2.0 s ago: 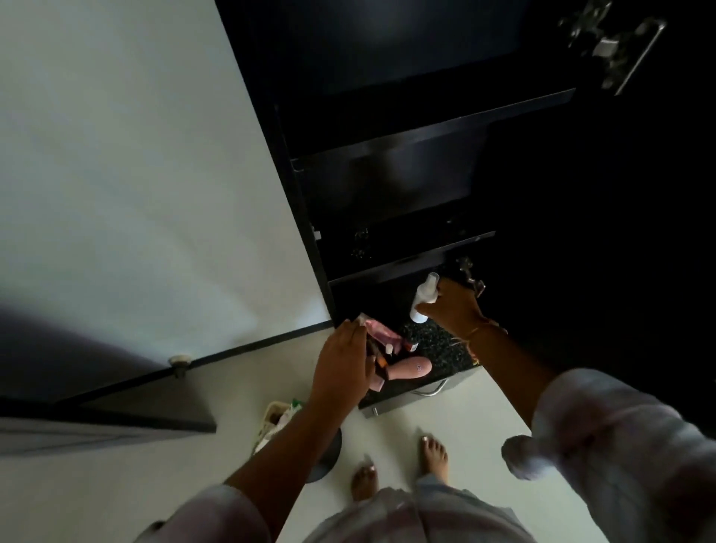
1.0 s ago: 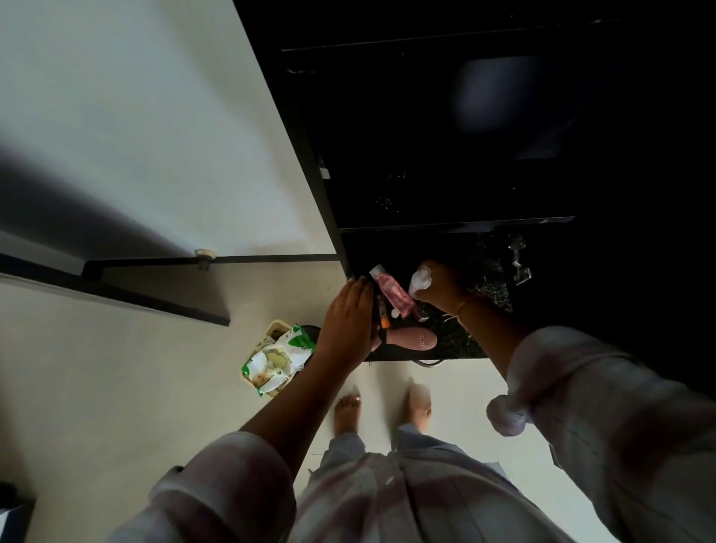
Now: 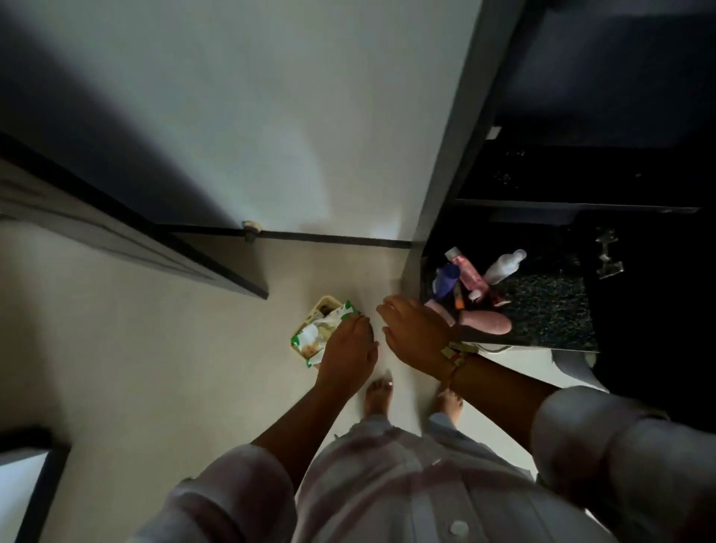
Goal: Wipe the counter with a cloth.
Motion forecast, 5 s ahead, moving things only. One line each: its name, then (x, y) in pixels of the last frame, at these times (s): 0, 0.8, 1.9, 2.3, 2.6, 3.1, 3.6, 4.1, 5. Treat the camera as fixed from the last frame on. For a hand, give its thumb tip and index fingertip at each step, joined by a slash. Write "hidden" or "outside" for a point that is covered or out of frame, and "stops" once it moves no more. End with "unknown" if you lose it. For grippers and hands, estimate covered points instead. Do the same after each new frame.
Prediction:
small yellow cloth: (326, 330) (326, 330) (326, 329) (328, 329) (332, 329) (332, 329) (327, 334) (400, 379) (562, 385)
left hand: (377, 347)/(370, 327) (331, 349)/(329, 339) (333, 351)/(333, 339) (333, 351)/(332, 342) (336, 351)/(336, 338) (329, 335)/(326, 331) (326, 342)/(325, 341) (396, 381)/(400, 378) (572, 401)/(561, 392)
right hand: (387, 330)/(382, 310) (352, 361)/(349, 339) (351, 358)/(350, 341) (352, 360)/(352, 344) (349, 358)/(350, 341) (352, 362)/(353, 348) (347, 344)/(349, 334) (399, 375)/(399, 366) (576, 392)/(563, 379)

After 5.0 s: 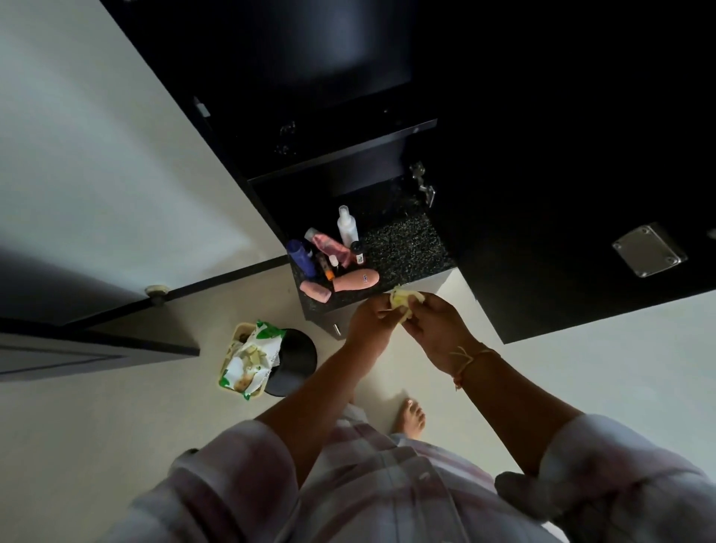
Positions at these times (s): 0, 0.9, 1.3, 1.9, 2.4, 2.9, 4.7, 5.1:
small yellow cloth: (403, 300) (428, 262) (435, 254) (414, 213) (436, 237) (416, 214) (406, 233) (423, 274)
left hand: (412, 309)/(409, 307) (401, 281)/(403, 255) (400, 282)/(402, 255) (401, 273)/(403, 253) (400, 281)/(402, 252) stops
right hand: (411, 300)/(401, 294) (432, 267)/(429, 266) (432, 272)/(433, 258) (412, 226)/(416, 216) (429, 249)/(431, 252) (426, 232)/(429, 229) (414, 235)/(409, 234) (435, 284)/(422, 277)

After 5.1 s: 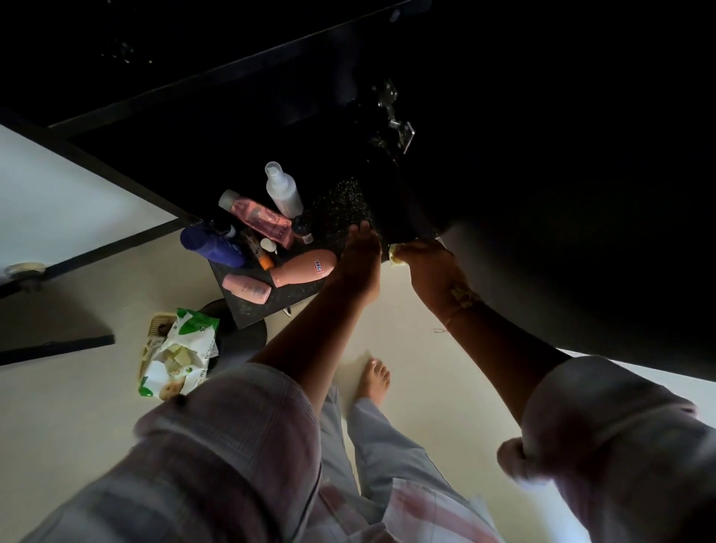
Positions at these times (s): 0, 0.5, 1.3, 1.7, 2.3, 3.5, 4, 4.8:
small yellow cloth: (397, 253) (403, 224) (399, 245) (347, 170) (371, 245) (338, 219) (358, 264) (317, 197)
left hand: (364, 266)/(366, 222) (362, 266)/(365, 222) (371, 267)/(369, 227) (359, 274)/(356, 234) (358, 282)/(356, 241) (339, 303)/(339, 269) (340, 311)/(343, 268) (323, 321)/(321, 277)
right hand: (414, 267)/(396, 257) (414, 232)/(410, 229) (412, 254)/(401, 249) (363, 170)/(347, 162) (380, 253)/(369, 252) (333, 230)/(335, 227) (377, 275)/(352, 268) (323, 199)/(321, 196)

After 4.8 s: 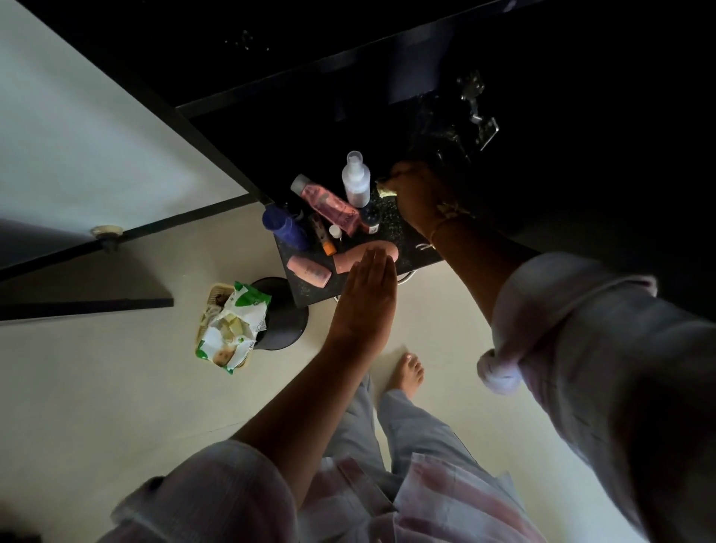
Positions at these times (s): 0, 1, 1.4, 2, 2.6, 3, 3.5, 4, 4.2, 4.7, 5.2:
small yellow cloth: (385, 188) (435, 252) (453, 222) (387, 320) (248, 359) (222, 330) (230, 323) stops
left hand: (378, 311)/(381, 267) (396, 319)/(397, 274) unknown
right hand: (391, 191)/(388, 188) (448, 266)/(440, 252) (475, 230)/(467, 220) (393, 333)/(387, 322) (244, 371)/(239, 363) (212, 350)/(215, 341) (221, 345)/(222, 328) (233, 342)/(236, 321) (309, 314)/(310, 313) (377, 261)/(397, 239) (370, 267)/(384, 249)

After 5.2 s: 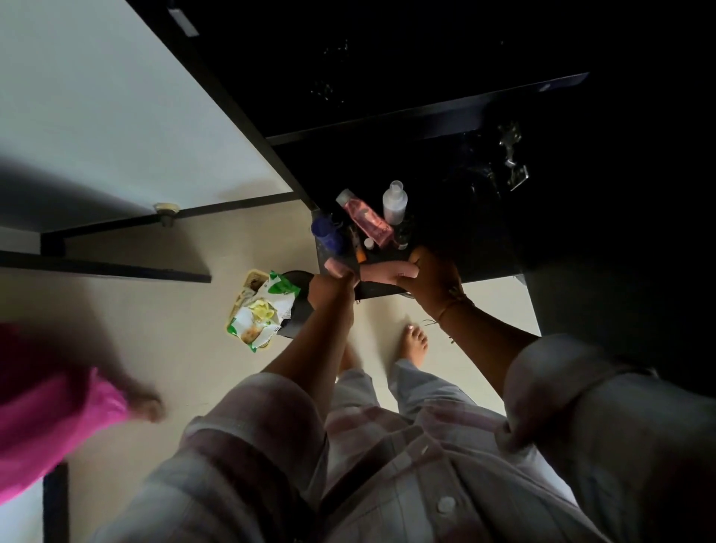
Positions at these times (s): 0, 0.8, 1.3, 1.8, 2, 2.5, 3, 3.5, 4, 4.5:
large pink lotion bottle: (389, 271) (488, 258) (494, 228) (496, 207) stops
small pink bottle: (339, 269) (442, 259) (466, 224) (469, 201) stops
small dark red bottle with black cap: (401, 236) (401, 236) (401, 236) (401, 236) (401, 236) (401, 236) (409, 241) (458, 247) (510, 243) (507, 243)
small white-capped bottle: (369, 243) (369, 243) (369, 243) (369, 243) (369, 243) (369, 243) (369, 243) (396, 246) (478, 223) (485, 222)
left hand: (346, 262)/(339, 286) (457, 267)/(444, 267) (477, 223)/(465, 233) (478, 227)/(474, 226) (464, 253)/(464, 254) (383, 262)/(373, 238) (372, 246)/(372, 236) (403, 248)/(403, 243) (478, 228)/(479, 222) (486, 223)/(487, 216)
right hand: (394, 280)/(409, 266) (480, 265)/(481, 280) (481, 255)/(480, 255) (480, 251)/(484, 245) (470, 251)/(471, 256) (395, 250)/(401, 222) (402, 245)/(406, 231) (451, 249)/(459, 231) (509, 240)/(517, 237) (505, 243)/(514, 248)

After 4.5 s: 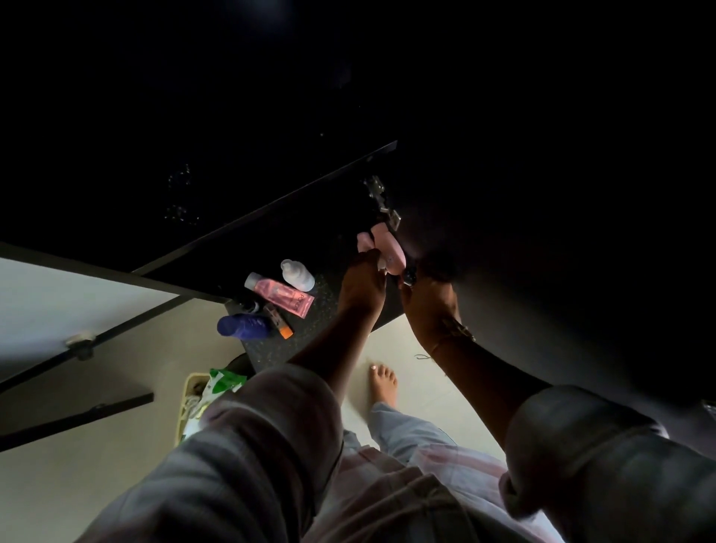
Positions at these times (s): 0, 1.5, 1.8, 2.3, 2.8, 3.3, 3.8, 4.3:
white spray bottle: (296, 274) (295, 283) (300, 295) (376, 304) (393, 290) (393, 285) (387, 288) (387, 288)
blue lotion bottle: (243, 327) (239, 321) (245, 328) (288, 316) (361, 275) stops
left hand: (383, 266)/(382, 259) (242, 329)/(224, 314) (243, 336)/(235, 322) (288, 325)/(270, 305) (363, 273)/(362, 254) (371, 277)/(369, 250) (350, 303)/(331, 270) (251, 323)/(246, 298)
right hand: (404, 279)/(414, 279) (296, 286)/(280, 272) (310, 300)/(298, 291) (383, 303)/(375, 283) (395, 289)/(394, 268) (389, 282)/(393, 254) (371, 295)/(376, 270) (281, 332)/(291, 323)

